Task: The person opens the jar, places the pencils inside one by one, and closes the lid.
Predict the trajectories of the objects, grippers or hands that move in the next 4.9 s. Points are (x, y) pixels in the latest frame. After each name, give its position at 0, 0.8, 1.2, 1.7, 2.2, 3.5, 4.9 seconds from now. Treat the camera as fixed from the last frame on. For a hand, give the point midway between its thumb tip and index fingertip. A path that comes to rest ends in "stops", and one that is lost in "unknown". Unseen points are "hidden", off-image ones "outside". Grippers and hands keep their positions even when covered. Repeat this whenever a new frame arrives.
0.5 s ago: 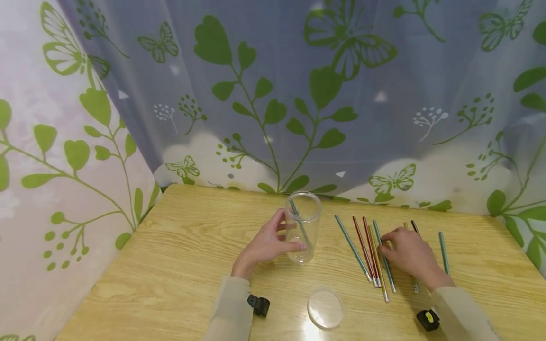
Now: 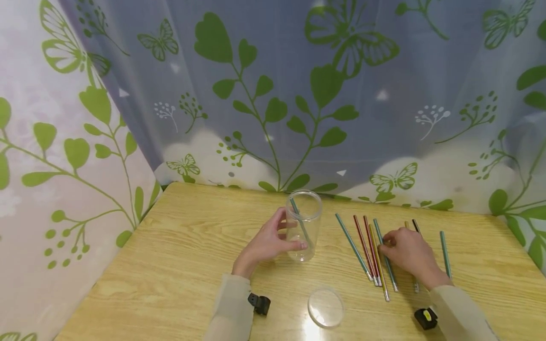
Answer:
teal pencil: (386, 254) (393, 250) (392, 249) (394, 237) (390, 228) (382, 192) (335, 163)
right hand: (375, 242) (378, 239) (378, 233) (382, 221) (382, 212) (379, 182) (336, 156)

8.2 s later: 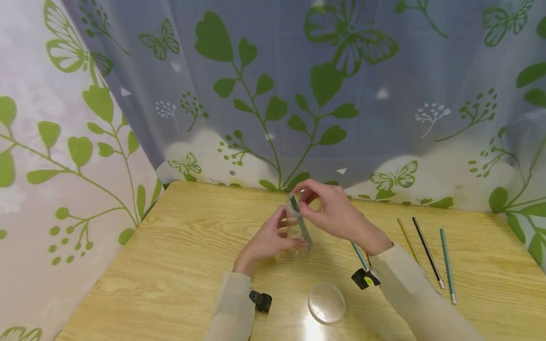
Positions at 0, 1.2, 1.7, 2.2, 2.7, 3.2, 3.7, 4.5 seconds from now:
red pencil: (373, 256) (373, 256) (373, 256) (373, 256) (375, 251) (378, 252) (384, 244) (386, 235)
yellow pencil: (384, 276) (384, 276) (384, 276) (384, 276) (385, 269) (390, 271) (400, 271) (396, 264)
right hand: (296, 198) (341, 207) (348, 218) (359, 226) (364, 234) (366, 240) (370, 230) (376, 212)

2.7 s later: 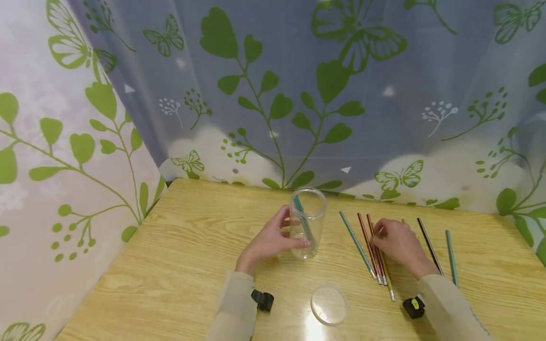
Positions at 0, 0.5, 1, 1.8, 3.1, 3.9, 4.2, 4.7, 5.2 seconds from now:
red pencil: (377, 250) (380, 250) (386, 243) (387, 233) (390, 206) (390, 186) (384, 181) (374, 171) (352, 174)
yellow pencil: (386, 267) (391, 269) (402, 271) (398, 263) (398, 263) (398, 263) (398, 263) (398, 263) hidden
right hand: (367, 234) (369, 240) (373, 229) (380, 211) (397, 185) (412, 167) (407, 164) (398, 153) (367, 154)

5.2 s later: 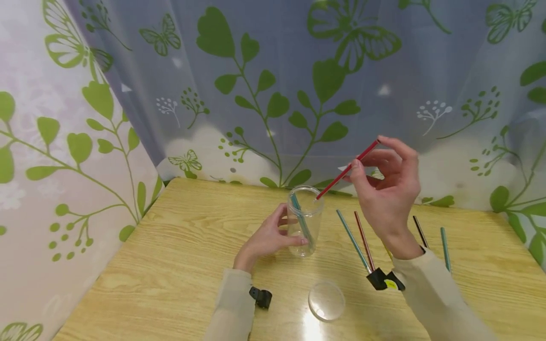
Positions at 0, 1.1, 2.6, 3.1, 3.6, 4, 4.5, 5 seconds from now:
red pencil: (346, 171) (321, 194) (307, 213) (303, 218) (302, 222) hidden hidden hidden
right hand: (363, 152) (325, 173) (298, 192) (296, 197) (293, 198) (298, 198) (317, 197) (347, 206)

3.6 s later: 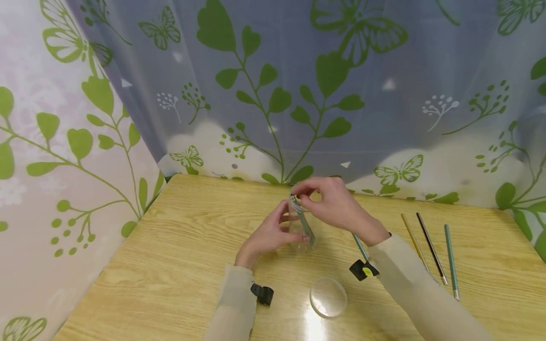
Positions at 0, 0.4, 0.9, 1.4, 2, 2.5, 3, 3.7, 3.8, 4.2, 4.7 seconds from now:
right hand: (295, 195) (300, 195) (319, 194) (350, 203) (384, 212) (413, 218) (431, 223) (440, 236) (439, 237) (439, 234) (443, 224)

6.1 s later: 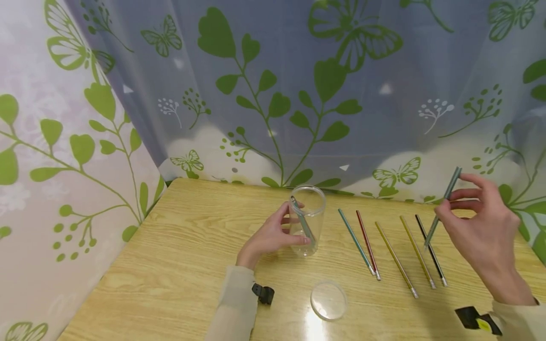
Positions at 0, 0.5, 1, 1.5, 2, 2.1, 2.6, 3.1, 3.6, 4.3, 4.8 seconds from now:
teal pencil: (442, 208) (430, 197) (410, 192) (385, 188) (374, 173) (372, 171) (369, 158) (355, 158) (324, 181) (314, 201) (311, 210)
right hand: (444, 189) (437, 179) (423, 172) (408, 166) (394, 153) (391, 151) (383, 140) (367, 143) (331, 164) (311, 179) (305, 188)

